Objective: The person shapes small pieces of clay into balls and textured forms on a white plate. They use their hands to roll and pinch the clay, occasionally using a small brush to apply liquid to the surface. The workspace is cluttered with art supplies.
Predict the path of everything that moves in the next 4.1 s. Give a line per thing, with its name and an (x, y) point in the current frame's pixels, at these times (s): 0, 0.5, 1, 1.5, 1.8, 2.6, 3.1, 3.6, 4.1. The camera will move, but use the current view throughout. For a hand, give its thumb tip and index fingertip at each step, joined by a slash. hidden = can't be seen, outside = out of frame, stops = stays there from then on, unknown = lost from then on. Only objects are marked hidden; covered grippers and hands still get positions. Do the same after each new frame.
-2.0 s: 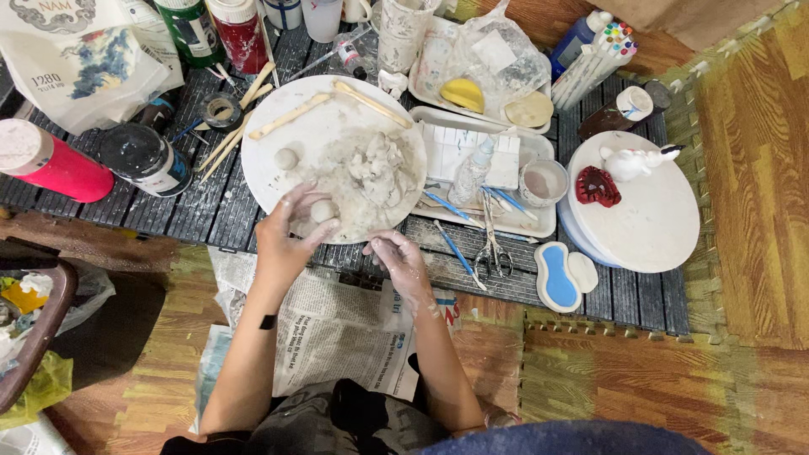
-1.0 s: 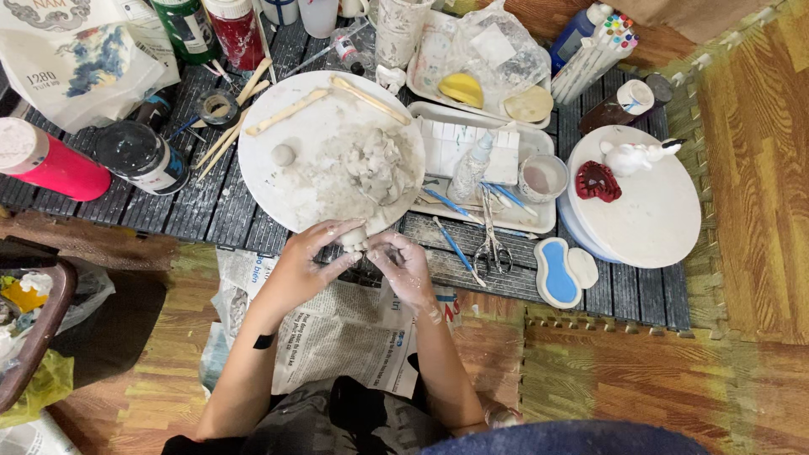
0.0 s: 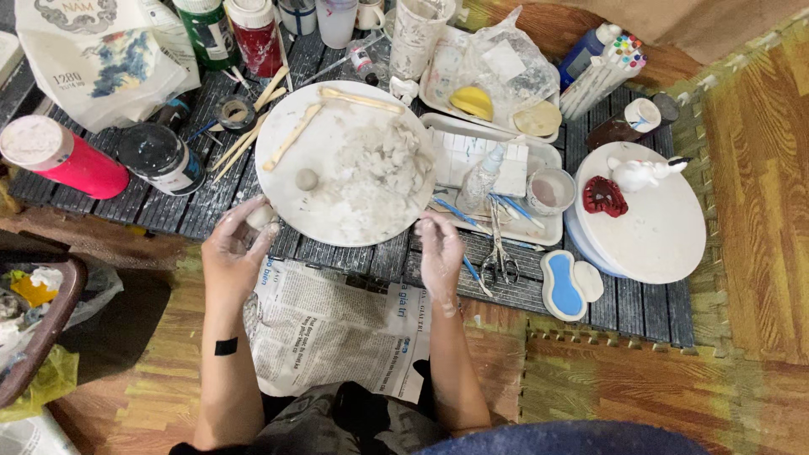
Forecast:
gray clay ball: (260, 217) (268, 196) (325, 214) (341, 216) stops
left hand: (276, 229)/(263, 198) (286, 205)/(274, 179) (332, 228)/(328, 199) (350, 233)/(344, 195) (349, 239)/(341, 201) (338, 232)/(332, 197) (351, 237)/(330, 200) (379, 278)/(379, 258) (375, 277)/(367, 262)
right hand: (426, 222)/(422, 214) (394, 207)/(388, 200) (386, 231)/(385, 226) (386, 232)/(384, 221) (383, 235)/(381, 226) (387, 236)/(387, 228) (394, 244)/(389, 232) (383, 266)/(376, 259) (375, 279)/(372, 266)

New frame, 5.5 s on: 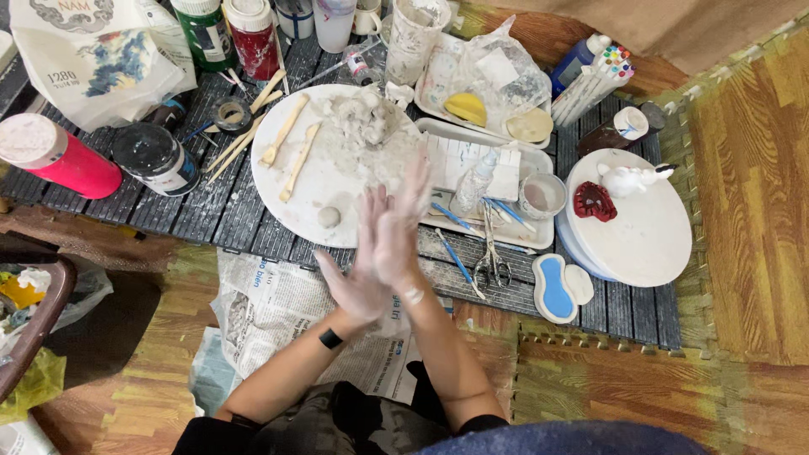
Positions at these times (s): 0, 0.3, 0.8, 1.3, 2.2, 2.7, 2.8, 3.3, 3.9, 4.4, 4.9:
tiny piece of clay: hidden hidden (341, 263) (292, 236) (330, 245) (381, 261) (381, 262) (377, 255) (377, 260) (371, 261) (370, 257)
left hand: (307, 252)/(366, 187) (297, 244)/(373, 201) (291, 221)/(357, 193) (290, 229)/(317, 219) (335, 247)/(348, 243) (377, 271)/(385, 250) (377, 273)/(386, 251) (370, 266)/(375, 250) (369, 268)/(369, 253) (362, 267)/(364, 254) (361, 264)/(361, 251)
right hand: (376, 204)/(377, 167) (367, 203)/(383, 158) (351, 278)/(346, 262) (379, 267)/(376, 254) (393, 263)/(389, 252) (386, 269)/(399, 250) (381, 268)/(391, 260) (384, 262)/(385, 253) (378, 270)/(384, 255) (373, 268)/(377, 257) (376, 263)/(379, 254)

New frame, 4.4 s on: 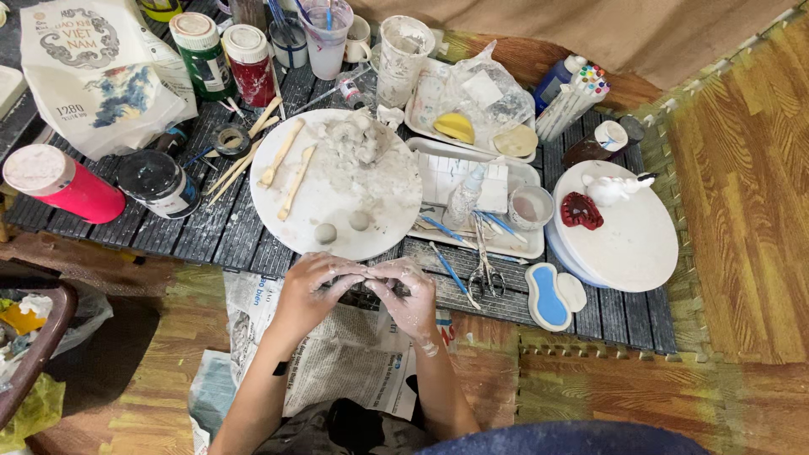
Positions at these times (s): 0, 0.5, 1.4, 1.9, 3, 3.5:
tiny piece of clay: (367, 276) (365, 272) (349, 241) (339, 232) stops
left hand: (358, 282)/(359, 269) (357, 279)/(356, 266) (330, 250)/(317, 222) stops
right hand: (369, 284)/(372, 272) (371, 278)/(374, 270) (350, 246)/(352, 236) (342, 239)/(348, 234) (343, 241)/(347, 210) (342, 239)/(344, 217)

